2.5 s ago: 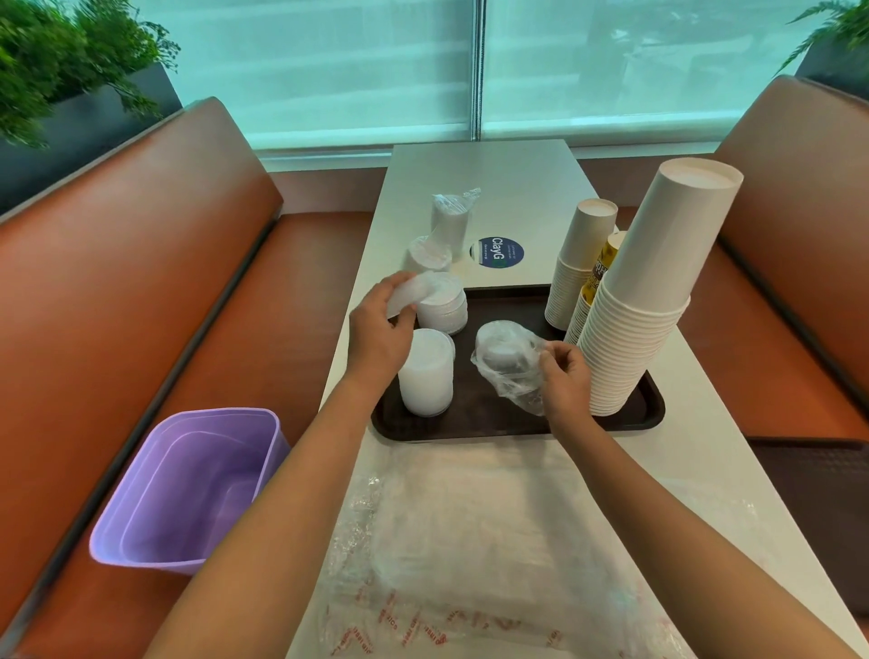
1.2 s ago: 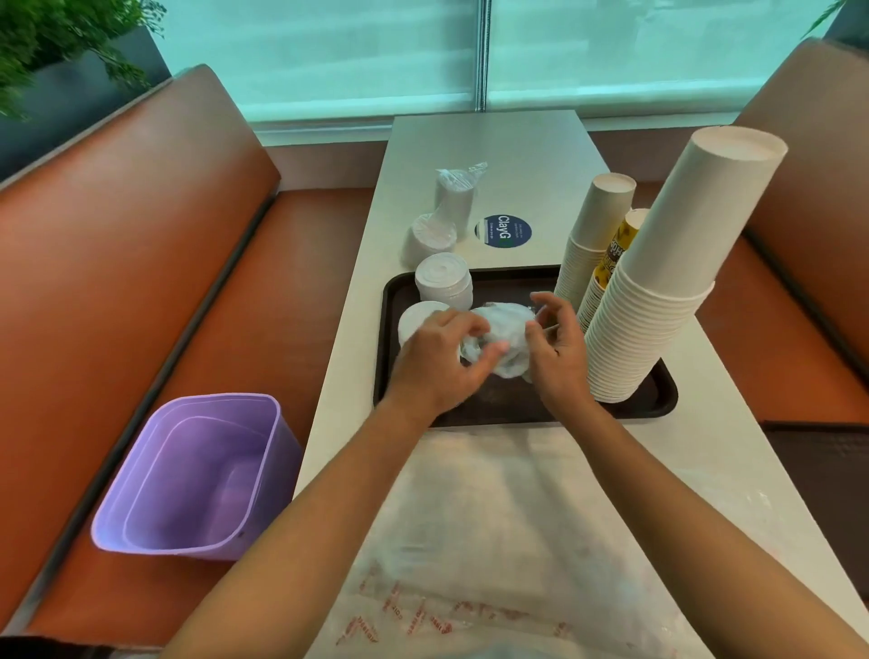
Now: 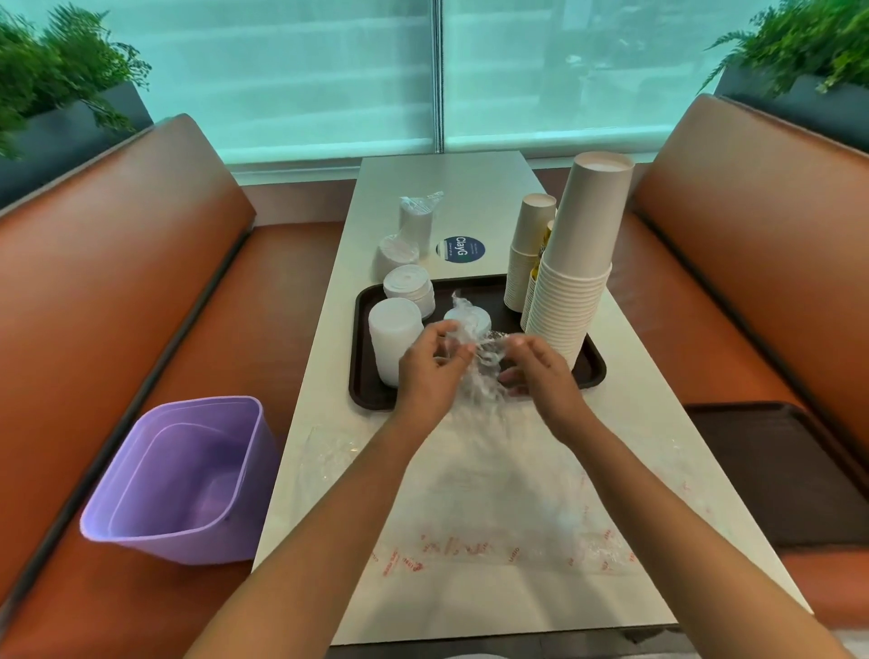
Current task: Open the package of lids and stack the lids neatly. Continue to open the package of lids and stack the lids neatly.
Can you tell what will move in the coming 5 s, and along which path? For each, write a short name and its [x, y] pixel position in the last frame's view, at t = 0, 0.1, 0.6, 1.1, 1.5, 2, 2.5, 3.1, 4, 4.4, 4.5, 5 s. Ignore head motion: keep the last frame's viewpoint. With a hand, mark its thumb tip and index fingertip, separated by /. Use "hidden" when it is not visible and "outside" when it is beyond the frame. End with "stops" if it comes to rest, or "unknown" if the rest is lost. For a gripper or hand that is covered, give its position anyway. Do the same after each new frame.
clear plastic wrapper: [481, 364] [474, 363] [474, 362] [506, 356] [507, 358] [507, 383] [479, 436] [469, 455] [451, 437] stops
tall stack of translucent lids: [394, 337] [394, 337] [394, 337] [394, 337] [394, 337] [394, 337] [394, 337] [394, 337] [394, 337] [403, 340] [429, 340] [483, 324]
left hand: [469, 344]/[460, 324] [463, 338]/[453, 319] [444, 338]/[442, 326] [434, 342]/[446, 351] [438, 343]/[451, 347] [439, 377]/[432, 344] [425, 425]/[430, 419] [477, 424]/[483, 409] [416, 367]/[364, 339] [429, 364]/[388, 324] [447, 364]/[411, 326] [492, 343]/[456, 312]
right hand: [505, 348]/[496, 352] [498, 361]/[490, 366] [527, 336]/[527, 341] [551, 308]/[555, 319] [563, 328]/[572, 343] [576, 365]/[580, 376] [526, 400]/[528, 379] [480, 470]/[480, 433] [493, 430]/[496, 403] [483, 415]/[476, 397] [483, 407]/[478, 395] [480, 396]/[477, 392]

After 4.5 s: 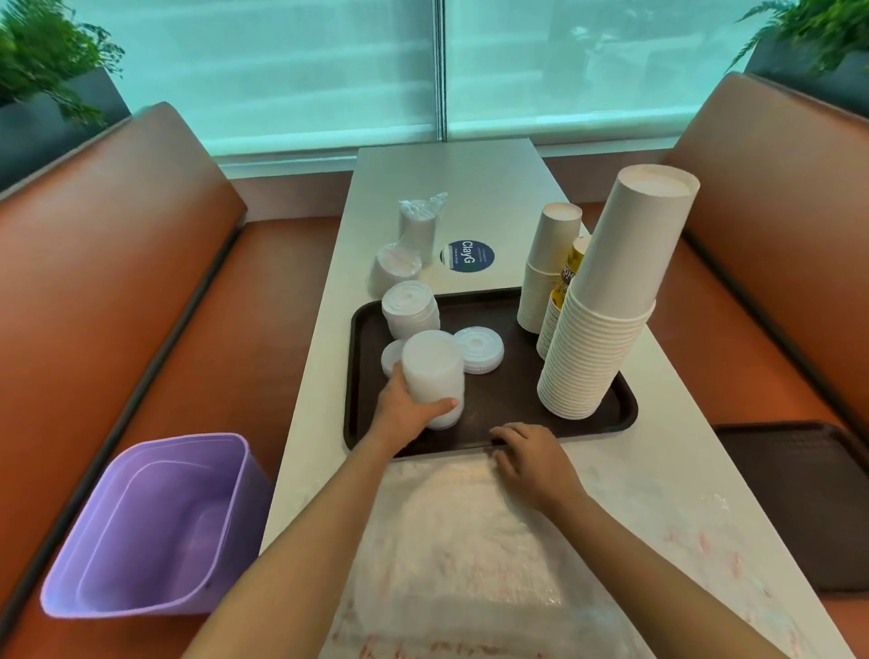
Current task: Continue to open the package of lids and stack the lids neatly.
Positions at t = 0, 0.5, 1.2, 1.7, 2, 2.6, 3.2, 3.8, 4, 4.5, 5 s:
tall stack of translucent lids: [434, 378] [497, 357] stops
whitish plastic lid bag: [394, 266] [394, 266] [394, 266] [394, 266] [393, 274] [356, 227] [378, 314] [406, 390] [411, 402] [413, 414] [404, 396]
left hand: [455, 406]/[414, 358] [508, 381]/[465, 340] [361, 272]/[365, 270] [361, 240]/[355, 251] [377, 250]/[368, 266] [354, 230]/[343, 227] [377, 305]/[339, 260] [404, 380]/[392, 370] [402, 390]/[382, 383] [407, 378]/[404, 369] [375, 371]/[382, 356]
right hand: [497, 454]/[491, 437] [493, 440]/[489, 433] [402, 314]/[395, 304] [415, 255]/[425, 247] [401, 268]/[419, 274] [362, 212]/[374, 213] [368, 313]/[390, 271] [430, 362]/[426, 367] [433, 372]/[433, 367] [414, 383]/[403, 384] [437, 400]/[430, 362]

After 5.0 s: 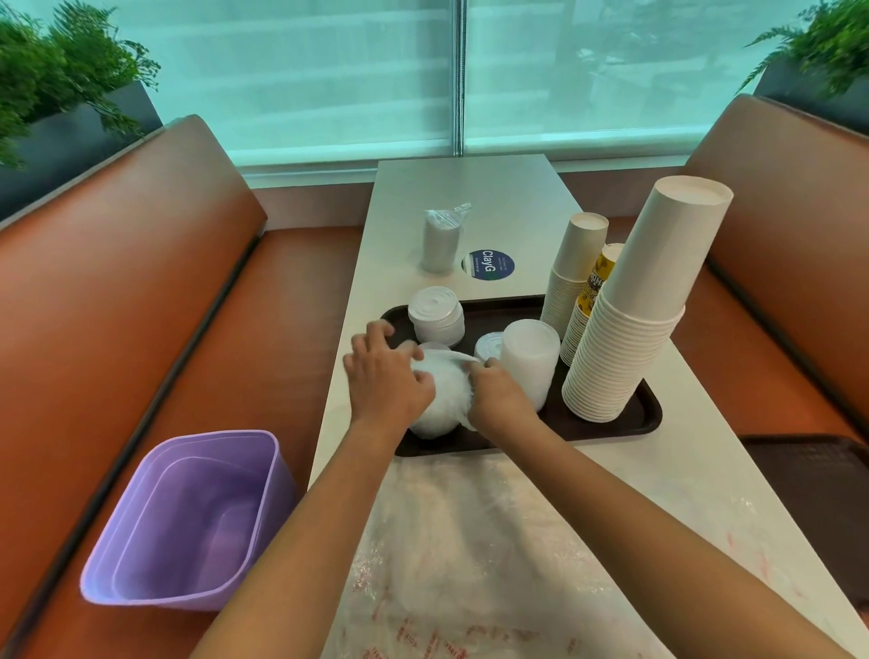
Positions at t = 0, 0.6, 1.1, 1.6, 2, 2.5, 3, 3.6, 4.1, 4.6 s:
tall stack of translucent lids: [528, 361] [528, 361] [528, 361] [537, 351] [540, 341] [527, 312] [517, 307] stops
short stack of white lids: [489, 348] [489, 348] [489, 348] [489, 348] [491, 346] [486, 371] [486, 377] [507, 388] stops
left hand: [413, 369]/[419, 355] [428, 406]/[428, 364] [504, 330]/[504, 289] [491, 324]/[504, 306] [479, 362]/[497, 349] [482, 377]/[492, 364] [479, 335]/[488, 328] [444, 369]/[461, 371] [436, 402]/[434, 373] [436, 412]/[455, 376]
right hand: [470, 400]/[462, 363] [462, 383]/[461, 360] [509, 400]/[555, 380] [505, 384]/[556, 355] [509, 373]/[559, 347] [500, 342]/[544, 316] [491, 367]/[508, 353] [455, 361]/[459, 369] [487, 400]/[473, 382] [469, 417]/[464, 382]

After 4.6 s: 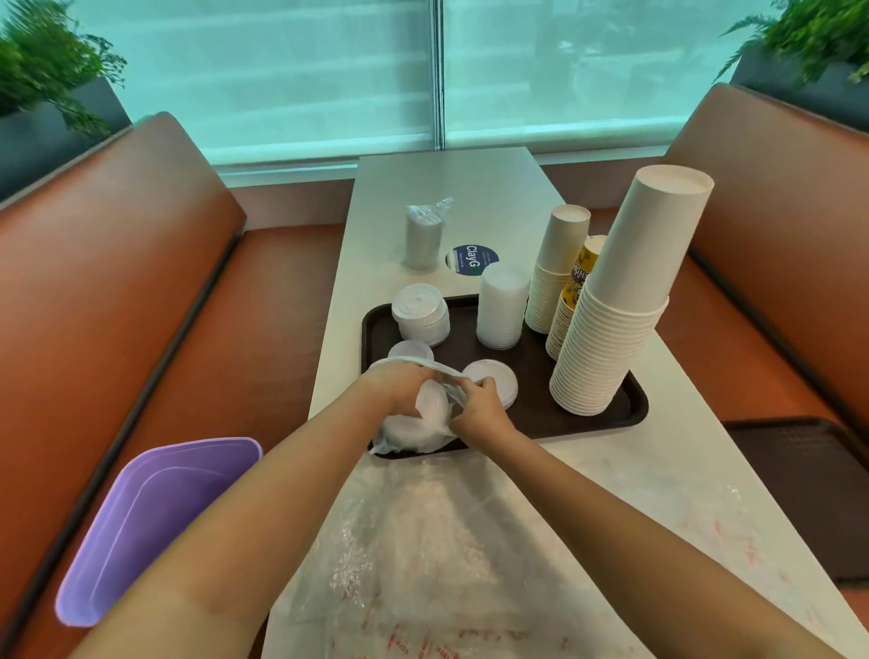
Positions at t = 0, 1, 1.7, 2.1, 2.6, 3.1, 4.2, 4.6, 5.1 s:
whitish plastic lid bag: [424, 410] [405, 409] [411, 407] [412, 414] [419, 414] [423, 414] [416, 398] [413, 400] [410, 403]
white plastic lids: hidden hidden hidden [417, 391] [429, 345] [479, 342] [481, 371] [483, 368] [491, 373]
left hand: [422, 411]/[440, 374] [407, 401]/[433, 375] [399, 387]/[440, 375] [403, 401]/[426, 366] [421, 334]/[409, 331] [470, 332]/[449, 325] [426, 408]/[407, 367] [424, 410]/[404, 372] [425, 411]/[398, 367]
right hand: [456, 416]/[450, 380] [444, 403]/[450, 357] [451, 382]/[471, 344] [460, 406]/[457, 359] [471, 355]/[467, 344] [497, 308]/[463, 325] [462, 405]/[467, 369] [470, 401]/[470, 363] [464, 403]/[472, 354]

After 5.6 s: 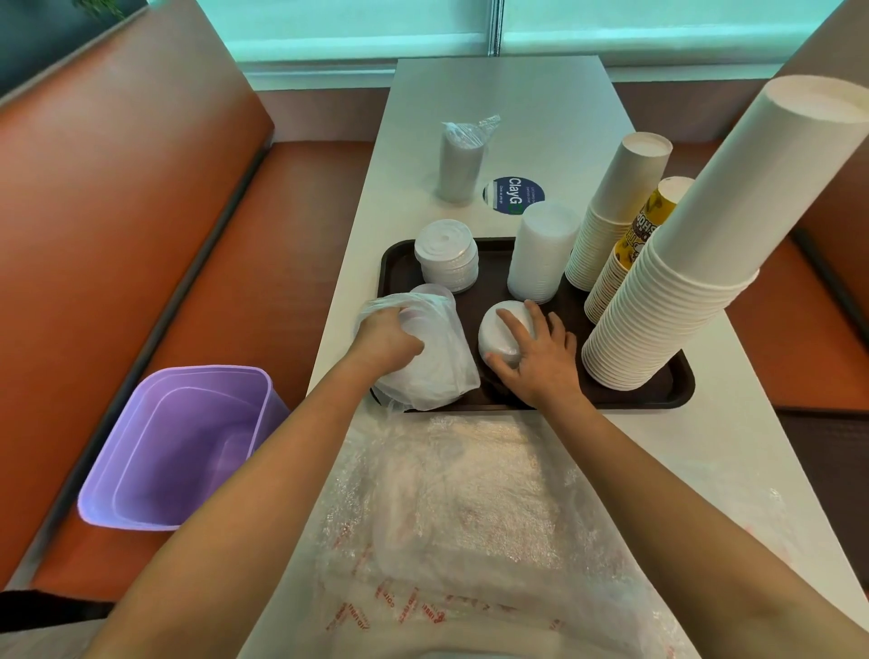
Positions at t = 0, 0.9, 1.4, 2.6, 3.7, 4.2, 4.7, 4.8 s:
whitish plastic lid bag: [424, 353] [426, 362] [431, 384] [419, 359] [418, 356] [432, 354] stops
white plastic lids: [426, 340] [410, 338] [463, 308] [506, 330] [503, 334] [510, 338] stops
white plastic lids: hidden hidden hidden hidden hidden [440, 354] [435, 340] [437, 337]
left hand: [416, 340]/[405, 301] [398, 320]/[406, 304] [447, 293]/[439, 260] [426, 360]/[427, 331] [427, 362]/[422, 321] [428, 353]/[429, 323] [424, 324]/[428, 303] [423, 317]/[430, 294]
right hand: [485, 353]/[500, 312] [473, 312]/[461, 298] [477, 287]/[484, 263] [495, 352]/[499, 330] [488, 373]/[483, 317] [486, 348]/[496, 309] [483, 339]/[494, 295] [487, 332]/[495, 293]

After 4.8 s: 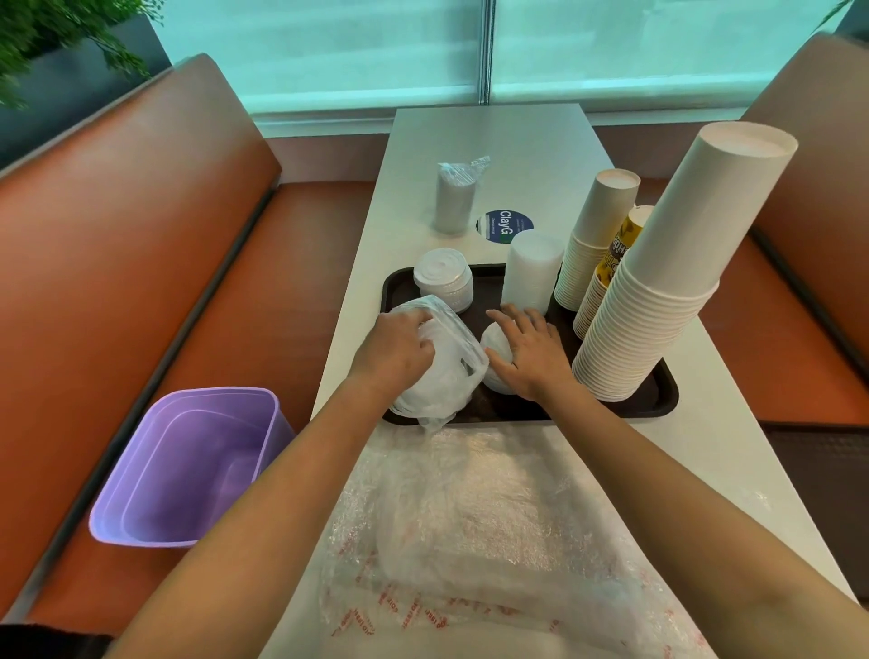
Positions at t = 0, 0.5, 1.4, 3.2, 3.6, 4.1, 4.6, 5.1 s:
whitish plastic lid bag: [437, 363] [442, 377] [437, 363] [423, 361] [420, 363] [415, 340] [506, 366] [559, 427]
white plastic lids: [436, 351] [433, 317] [506, 312] [492, 344] [508, 355] stops
white plastic lids: hidden [437, 379] hidden [436, 356] [429, 355] [427, 330] [466, 343] [441, 303]
left hand: [423, 332]/[429, 312] [413, 289]/[405, 264] [439, 356]/[445, 353] [424, 360]/[420, 346] [425, 363]/[426, 334] [415, 336]/[423, 325] [461, 347]/[463, 321] [434, 304]/[439, 287]
right hand: [482, 346]/[489, 313] [500, 251]/[484, 256] [513, 324]/[508, 302] [474, 365]/[476, 320] [476, 352]/[478, 318] [475, 313]/[458, 320] [550, 342]/[543, 344] [581, 399]/[572, 401]

